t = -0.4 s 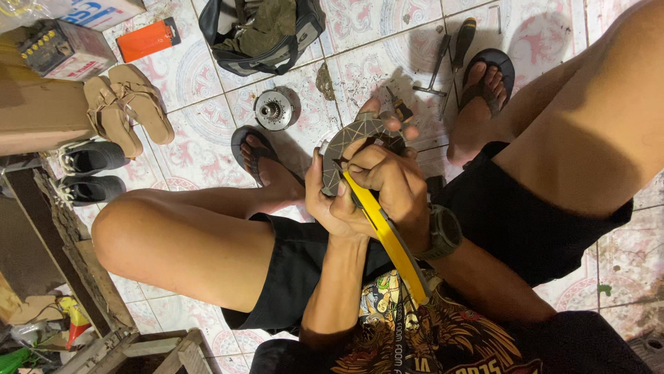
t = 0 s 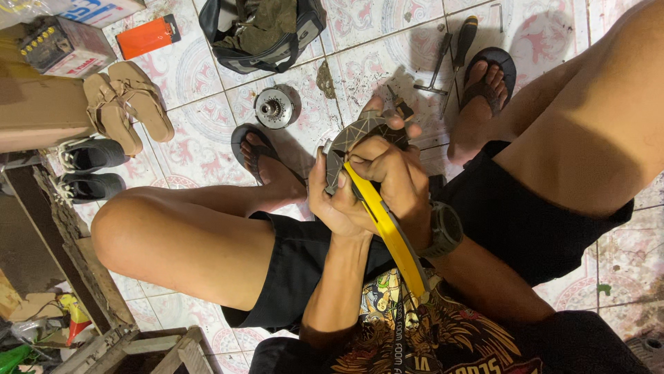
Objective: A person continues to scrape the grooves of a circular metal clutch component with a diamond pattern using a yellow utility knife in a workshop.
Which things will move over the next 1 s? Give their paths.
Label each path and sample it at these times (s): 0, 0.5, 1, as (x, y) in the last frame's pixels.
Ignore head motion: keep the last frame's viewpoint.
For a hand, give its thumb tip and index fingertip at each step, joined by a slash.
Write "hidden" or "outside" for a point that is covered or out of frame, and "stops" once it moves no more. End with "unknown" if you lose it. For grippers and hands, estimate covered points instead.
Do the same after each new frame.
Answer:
yellow utility knife: (388, 228) (391, 231) (396, 241)
right hand: (342, 173)/(356, 175) (343, 178)/(354, 179) (346, 193)/(360, 189)

